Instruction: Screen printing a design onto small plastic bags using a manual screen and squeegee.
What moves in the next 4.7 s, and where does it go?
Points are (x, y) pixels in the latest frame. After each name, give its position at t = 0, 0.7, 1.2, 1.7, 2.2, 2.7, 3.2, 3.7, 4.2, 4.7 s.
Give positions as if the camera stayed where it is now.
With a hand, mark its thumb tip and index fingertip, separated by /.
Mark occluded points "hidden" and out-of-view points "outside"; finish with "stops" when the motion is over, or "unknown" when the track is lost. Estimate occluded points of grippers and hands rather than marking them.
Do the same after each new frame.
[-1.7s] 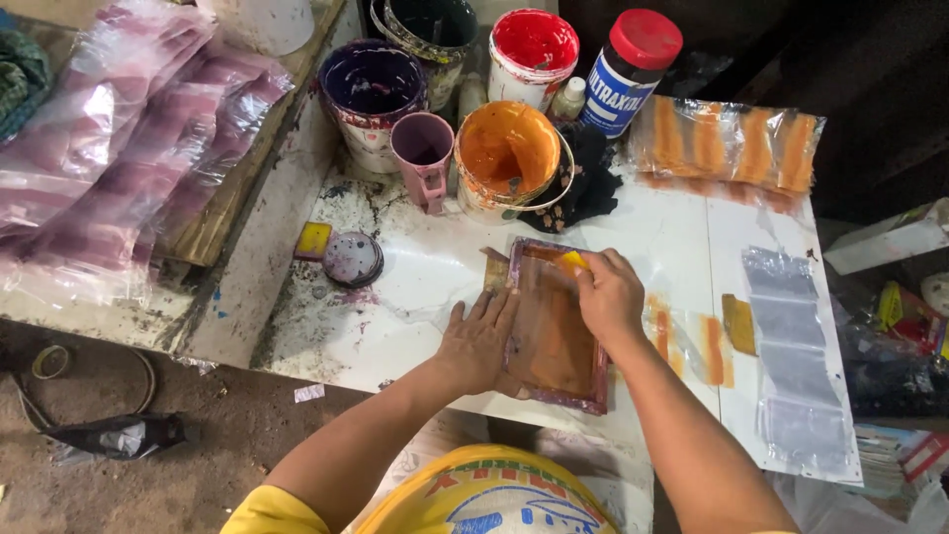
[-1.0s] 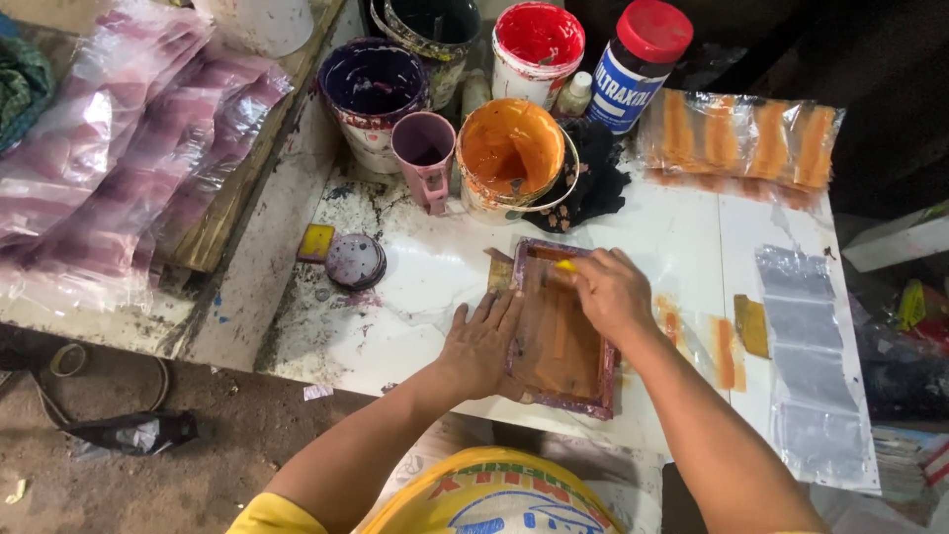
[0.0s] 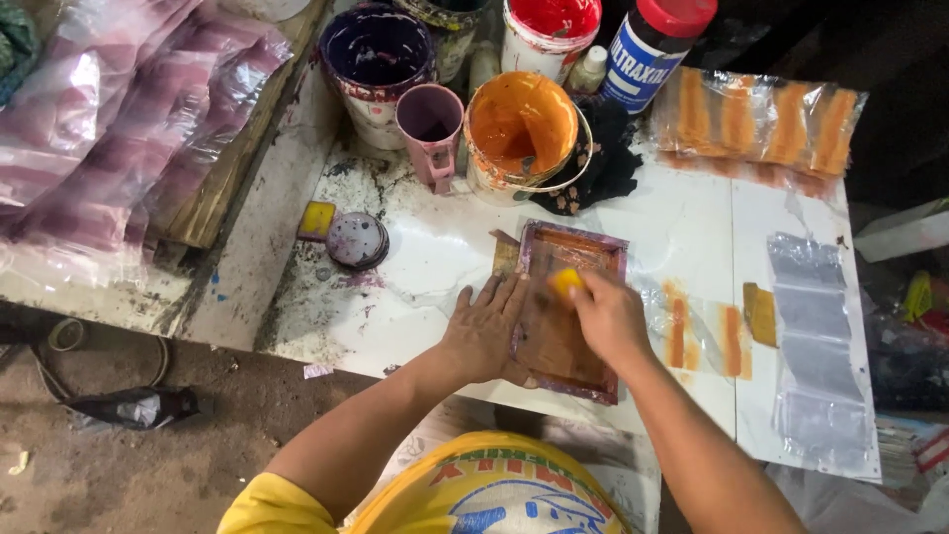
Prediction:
yellow squeegee: (565, 282) (550, 370) (571, 273) (558, 364) (579, 315) (570, 274) (554, 375) (567, 380) stops
purple-framed printing screen: (569, 311) (572, 302) (571, 307) (569, 306) (568, 307) (571, 309) (571, 301) (582, 304) (598, 298) (585, 302)
left hand: (534, 388)/(524, 280) (536, 389)/(523, 276) (537, 385)/(523, 274) (538, 388)/(523, 276) (530, 381)/(523, 277) (535, 385)/(526, 276) (542, 382)/(524, 274) (516, 310)/(493, 260) (557, 278)/(534, 233) (556, 278)/(523, 233)
right hand: (566, 298)/(568, 290) (561, 368)/(562, 372) (580, 280)/(578, 273) (572, 373)/(563, 365) (587, 322)/(583, 319) (573, 285)/(573, 274) (576, 382)/(556, 372) (737, 378)/(754, 358) (746, 365)/(755, 347) (744, 369)/(754, 351)

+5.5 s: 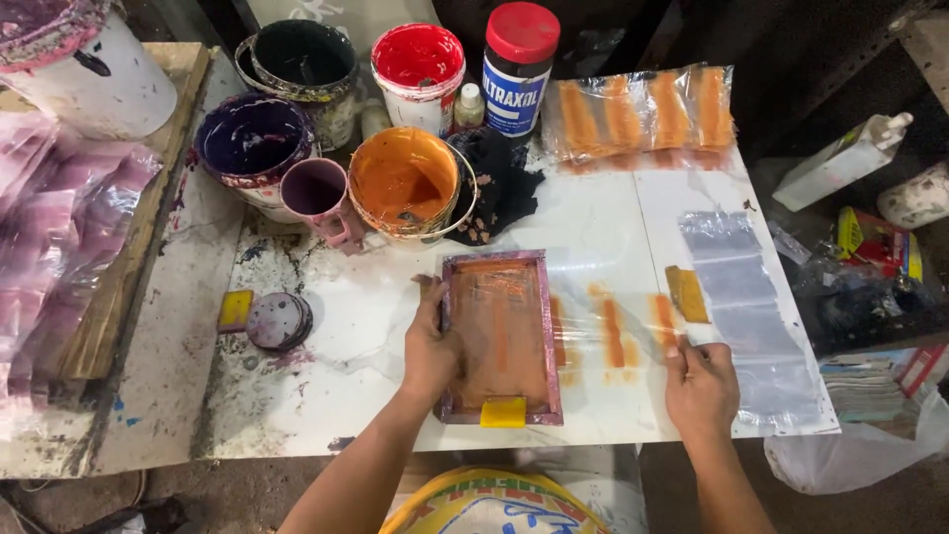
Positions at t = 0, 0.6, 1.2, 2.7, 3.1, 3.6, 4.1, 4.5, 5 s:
yellow squeegee: (503, 412) (441, 448) (363, 486) (314, 445) stops
purple-framed printing screen: (498, 338) (464, 360) (378, 397) (302, 353) stops
left hand: (452, 333)/(442, 283) (433, 353)/(412, 309) (336, 383)/(311, 336) (454, 401)/(447, 369) (465, 394)/(426, 346) (422, 371)/(399, 335) (469, 316)/(457, 291) (465, 310)/(462, 307) (476, 336)/(472, 333)
right hand: (676, 355)/(681, 340) (673, 351)/(680, 338) (678, 353)/(678, 341) (684, 355)/(686, 335) (679, 350)/(688, 336) (681, 349)/(688, 337) (685, 337)/(692, 328) (692, 330)/(695, 325) (684, 339)/(690, 342)

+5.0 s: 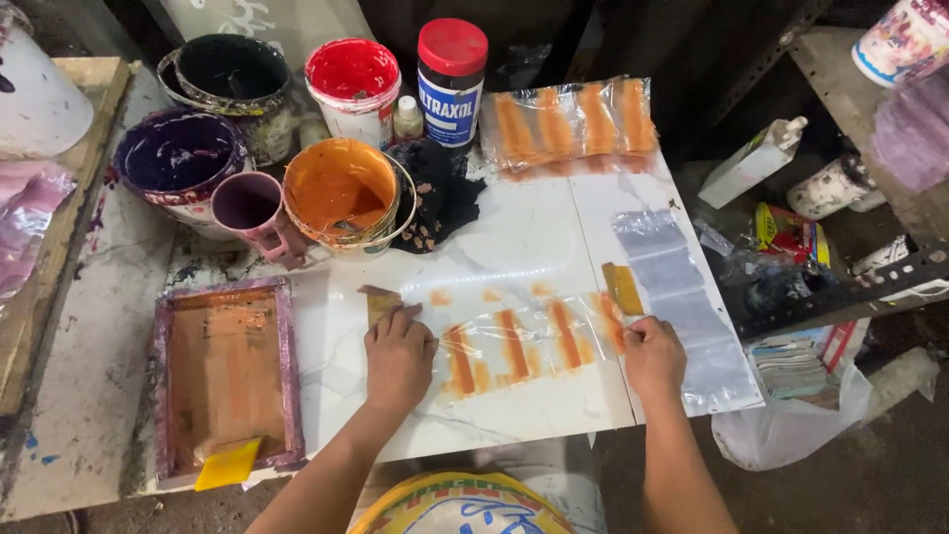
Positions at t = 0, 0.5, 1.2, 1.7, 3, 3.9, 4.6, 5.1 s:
clear plastic bag strip with orange print: (534, 343) (535, 336) (602, 184) (595, 105) (576, 120) stops
black floral rag: (440, 197) (440, 197) (440, 197) (440, 197) (432, 189) (517, 259) (495, 287) (453, 318)
left hand: (429, 345)/(425, 341) (422, 325)/(418, 317) (497, 153)/(491, 147) (504, 81)/(520, 68) (497, 329)/(490, 301) (412, 386)/(399, 356) (421, 376)/(397, 341) (485, 390)/(454, 331)
right hand: (627, 332)/(633, 335) (644, 332)/(647, 322) (703, 194)/(711, 184) (663, 117)/(670, 112) (440, 199)/(440, 195) (529, 288)/(541, 276) (488, 330)/(499, 283) (457, 386)/(460, 329)

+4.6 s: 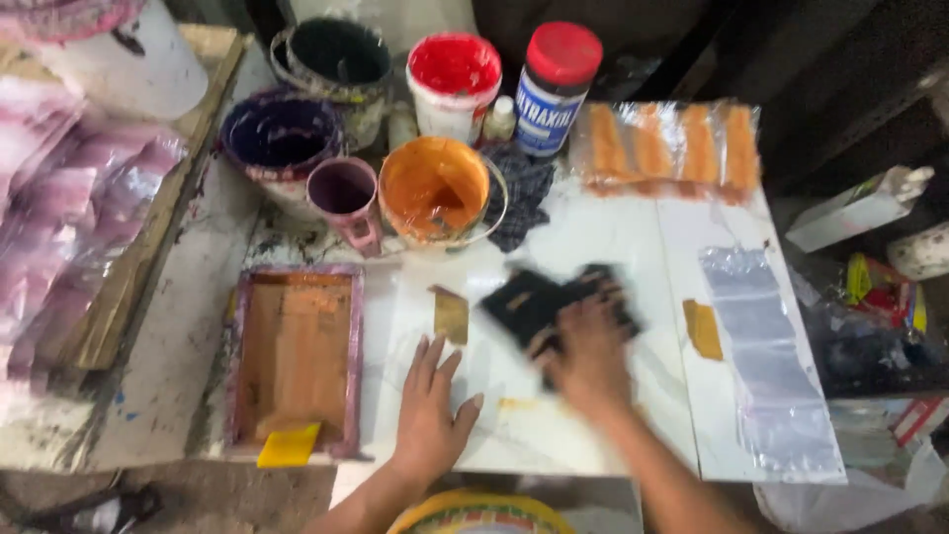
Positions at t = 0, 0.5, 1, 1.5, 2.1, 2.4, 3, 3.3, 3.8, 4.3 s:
black floral rag: (559, 311) (519, 345) (575, 350) (611, 354) (551, 324) (501, 385) (600, 414) (488, 404) (499, 404) (577, 326)
left hand: (477, 397)/(457, 357) (546, 427)/(514, 353) (558, 401)/(523, 329) (598, 431)/(573, 341) (565, 407)/(525, 329) (509, 469)/(469, 391) (579, 452)/(566, 383) (494, 472)/(464, 398) (518, 476)/(482, 390) (561, 363)/(530, 304)
right hand: (548, 356)/(567, 309) (511, 413)/(521, 353) (602, 355)/(633, 323) (606, 386)/(638, 348) (558, 321)/(578, 278) (503, 398)/(512, 348) (621, 441)/(655, 399) (512, 424)/(517, 364) (516, 436)/(516, 380) (600, 339)/(623, 304)

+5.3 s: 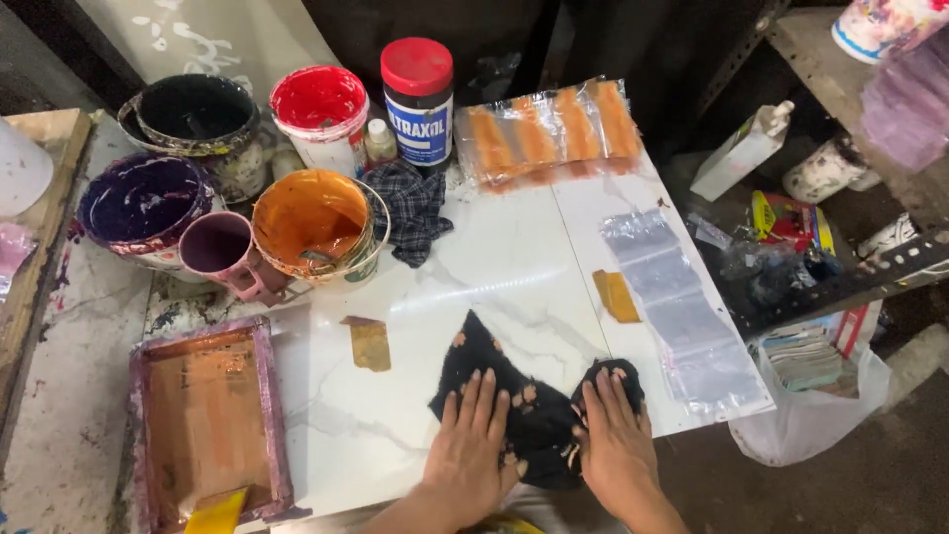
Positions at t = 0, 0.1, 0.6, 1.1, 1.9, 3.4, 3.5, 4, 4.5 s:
black floral rag: (534, 412) (531, 412) (475, 295) (449, 363) (516, 382) (493, 329) (475, 256) (406, 179) (413, 193)
left hand: (518, 452)/(503, 389) (524, 466)/(500, 398) (489, 340)/(454, 294) (477, 429)/(447, 372) (363, 370)/(433, 340) (441, 433)/(393, 371) (436, 434)/(392, 372) (432, 425)/(393, 368) (442, 428)/(401, 373)
right hand: (584, 429)/(587, 381) (583, 427)/(585, 384) (477, 288)/(501, 244) (455, 365)/(457, 317) (518, 412)/(529, 369) (526, 296)/(516, 286) (497, 240)/(498, 239) (386, 204)/(386, 202) (590, 356)/(586, 351)

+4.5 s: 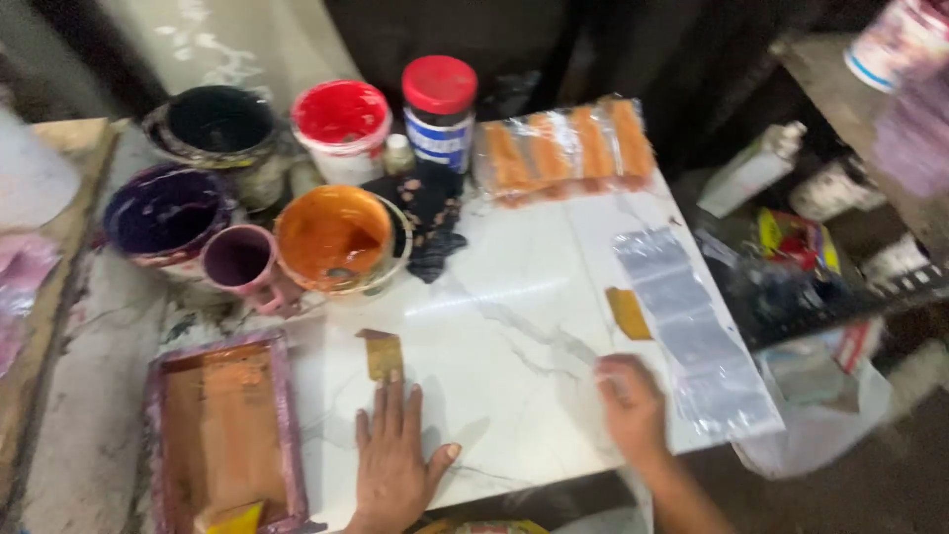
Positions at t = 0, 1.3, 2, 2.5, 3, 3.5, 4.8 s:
blank clear plastic bag strip: hidden (692, 338) (646, 422) (583, 381) (531, 371) (521, 367) (500, 418)
left hand: (457, 446)/(416, 389) (487, 449)/(461, 395) (643, 363)/(644, 375) (534, 331)/(530, 340) (425, 372)/(416, 369) (425, 336)/(413, 329) (511, 431)/(521, 390)
right hand: (604, 377)/(600, 372) (758, 377)/(771, 353) (662, 437)/(667, 402) (632, 430)/(635, 390) (630, 382)/(629, 354) (630, 400)/(609, 388) (566, 520)/(549, 418)

